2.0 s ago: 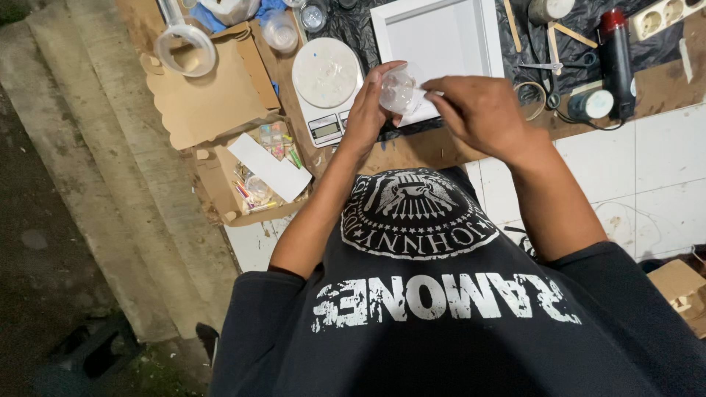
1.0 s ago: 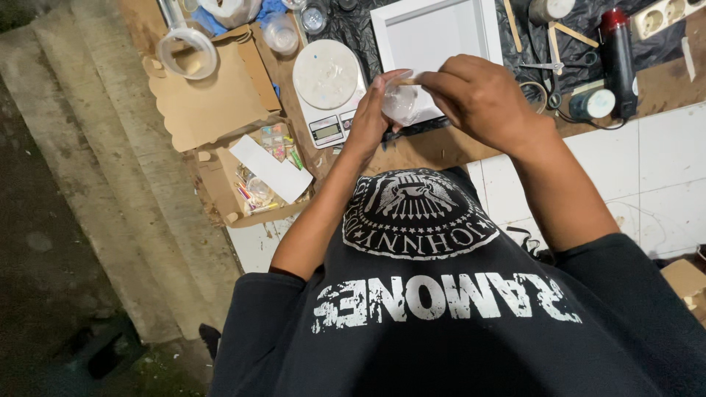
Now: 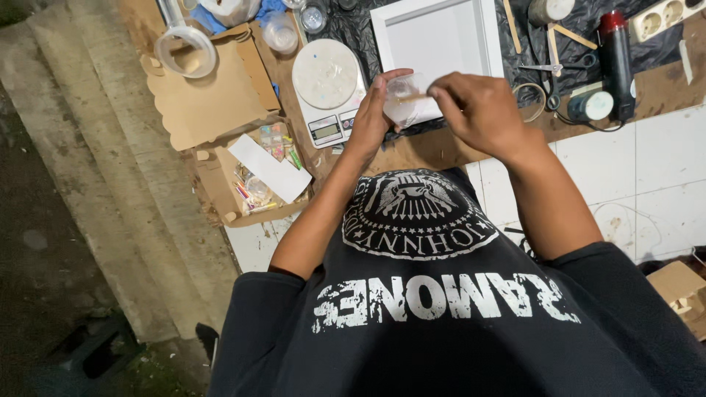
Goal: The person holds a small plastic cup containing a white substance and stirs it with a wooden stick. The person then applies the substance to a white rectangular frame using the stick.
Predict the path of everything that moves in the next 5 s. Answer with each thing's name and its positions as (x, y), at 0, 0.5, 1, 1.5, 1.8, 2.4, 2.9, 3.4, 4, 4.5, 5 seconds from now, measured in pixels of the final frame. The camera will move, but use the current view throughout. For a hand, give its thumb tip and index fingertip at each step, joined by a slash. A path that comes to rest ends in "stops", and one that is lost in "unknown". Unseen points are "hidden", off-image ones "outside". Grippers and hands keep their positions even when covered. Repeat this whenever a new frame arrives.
small clear plastic cup: (404, 97) (402, 97) (400, 98) (404, 97) (400, 91) (402, 98) (400, 93) (399, 92) (426, 79) (448, 66) (444, 68)
wooden stirring stick: (411, 98) (404, 95) (411, 79) (410, 77) (397, 114) (417, 99) (415, 112) (415, 123) (469, 103) (488, 68) (502, 74)
left hand: (382, 78)/(412, 76) (380, 77)/(410, 71) (379, 79)/(403, 70) (383, 78)/(408, 72) (378, 74)/(407, 72) (377, 77)/(408, 77) (377, 74)/(407, 74) (371, 73)/(400, 69) (398, 62)/(429, 60) (422, 50)/(445, 45) (412, 58)/(439, 50)
right hand: (434, 91)/(430, 91) (423, 98)/(418, 90) (431, 81)/(424, 77) (425, 74)/(423, 71) (415, 119)/(404, 118) (425, 100)/(423, 99) (431, 107)/(425, 111) (428, 129)/(419, 122) (494, 133)/(487, 120) (520, 79)/(510, 67) (534, 80)/(527, 71)

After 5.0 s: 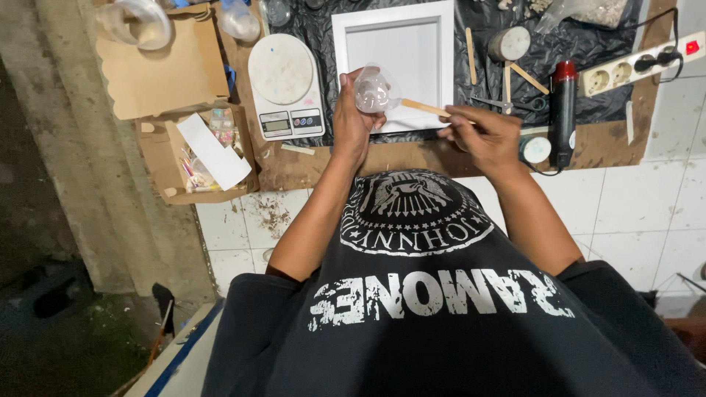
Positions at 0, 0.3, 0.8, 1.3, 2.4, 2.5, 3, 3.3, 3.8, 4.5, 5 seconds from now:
small clear plastic cup: (376, 90) (377, 94) (384, 97) (388, 100) (394, 91) (394, 85) (393, 76) (391, 87) (392, 79) (398, 73) (399, 74)
wooden stirring stick: (426, 108) (407, 97) (405, 88) (411, 98) (417, 96) (409, 92) (422, 71) (410, 73) (418, 86) (424, 60) (418, 70)
left hand: (343, 76)/(375, 71) (352, 78)/(379, 75) (361, 79)/(386, 78) (361, 79)/(391, 75) (366, 68)/(399, 67) (368, 59)/(403, 62) (375, 55)/(404, 49) (370, 51)/(401, 68) (377, 65)/(399, 53) stops
right hand: (453, 120)/(449, 109) (436, 111)/(432, 100) (426, 90)/(418, 86) (414, 100)/(402, 105) (434, 88)/(427, 96) (421, 95)/(411, 90) (441, 64)/(432, 67) (427, 78)/(418, 77) (434, 81)/(428, 83) (447, 58)/(438, 58) (440, 67)/(432, 69)

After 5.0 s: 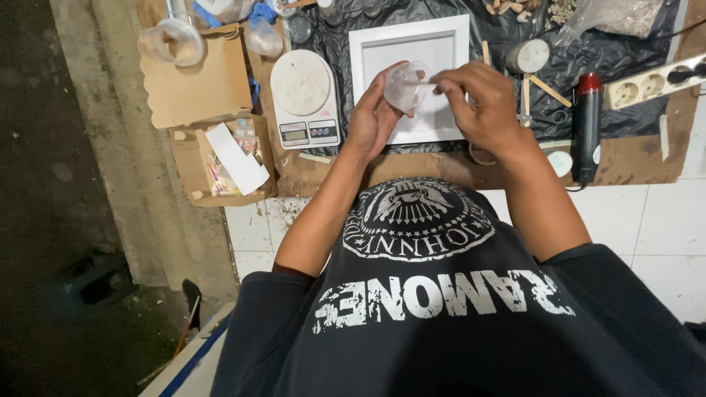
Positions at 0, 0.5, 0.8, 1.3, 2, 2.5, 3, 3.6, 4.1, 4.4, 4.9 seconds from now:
small clear plastic cup: (406, 87) (407, 90) (405, 90) (403, 89) (399, 87) (402, 96) (401, 98) (399, 100) (399, 107) stops
wooden stirring stick: (420, 84) (420, 75) (420, 80) (406, 94) (421, 98) (424, 99) (424, 102) (411, 117) (412, 118) (418, 126) (409, 118)
left hand: (383, 76)/(406, 64) (386, 80)/(407, 68) (382, 78)/(403, 67) (384, 75)/(407, 64) (377, 74)/(398, 64) (381, 83)/(403, 74) (382, 85)/(404, 76) (375, 87)/(397, 74) (377, 93)/(398, 82) stops
right hand: (441, 81)/(434, 83) (441, 77)/(435, 73) (430, 89)/(423, 85) (424, 99)/(416, 92) (439, 99)/(429, 101) (445, 96)/(438, 100) (443, 100)/(435, 104) (428, 122)/(420, 118) (430, 127)/(424, 123) (432, 135)/(430, 130) (428, 124)/(422, 123)

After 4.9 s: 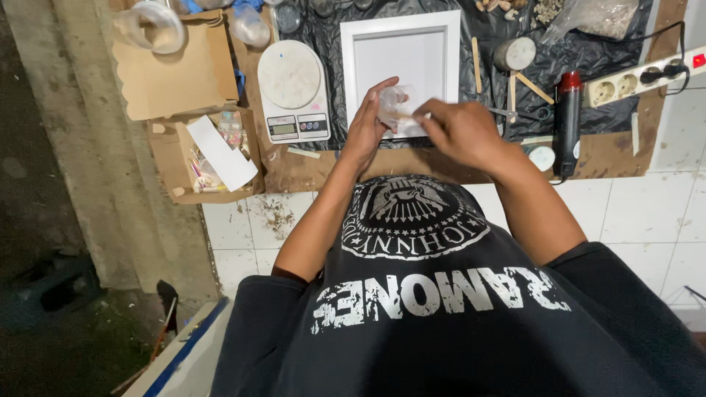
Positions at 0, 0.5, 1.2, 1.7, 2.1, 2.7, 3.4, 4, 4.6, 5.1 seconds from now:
small clear plastic cup: (396, 106) (378, 106) (376, 113) stops
wooden stirring stick: (406, 115) (401, 104) (395, 107) (379, 130) (379, 126) (385, 102) (382, 130) (394, 107) (385, 118) (396, 107)
left hand: (373, 93)/(392, 79) (355, 92)/(377, 80) (354, 97)/(375, 87) (348, 99)/(369, 88) (348, 95)/(370, 86) stops
right hand: (424, 121)/(418, 119) (420, 111)/(419, 108) (411, 114)/(414, 112) (399, 141)/(398, 136) (397, 133)/(400, 130) (405, 113)/(406, 107) (400, 140)/(402, 137) (412, 117)/(414, 112) (401, 131)/(396, 124) (412, 120)/(413, 114)

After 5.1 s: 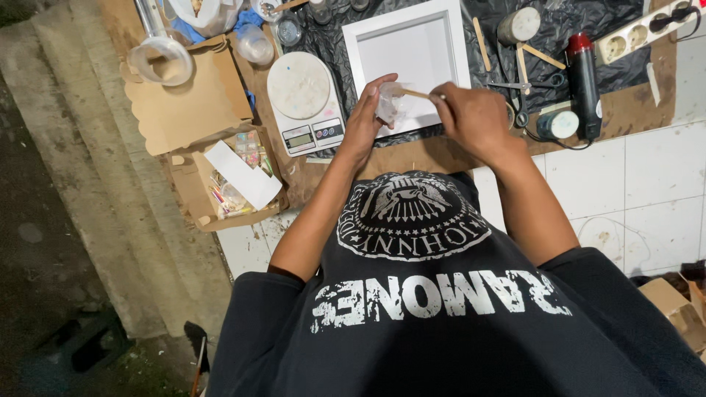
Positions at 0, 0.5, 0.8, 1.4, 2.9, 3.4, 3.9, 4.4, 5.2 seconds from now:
wooden stirring stick: (417, 94) (409, 116) (407, 117) (412, 92) (407, 101) (401, 113) (408, 118) (401, 105) (407, 109)
right hand: (436, 104)/(435, 99) (429, 124)/(428, 120) (431, 121)/(428, 117) (434, 103)/(433, 96) (426, 109)/(425, 105) (420, 121)/(416, 120) (428, 125)/(426, 123) (421, 113)/(422, 109) (425, 115)/(426, 111)

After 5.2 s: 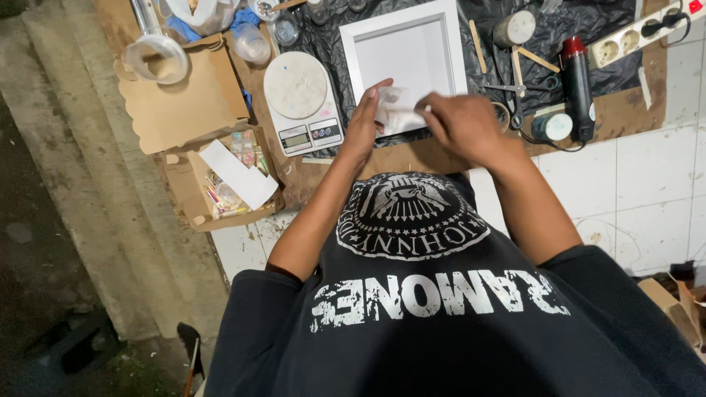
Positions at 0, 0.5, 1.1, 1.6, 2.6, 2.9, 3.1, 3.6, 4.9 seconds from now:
wooden stirring stick: (405, 109) (412, 102) (410, 102) (402, 123) (407, 92) (401, 117) (406, 115) (396, 111) (412, 118)
right hand: (423, 115)/(424, 111) (432, 115)/(434, 107) (428, 114)/(426, 107) (425, 131)/(418, 128) (429, 98)/(425, 96) (421, 125)/(414, 122) (425, 127)/(423, 121) (418, 117)/(416, 112) (430, 128)/(429, 122)

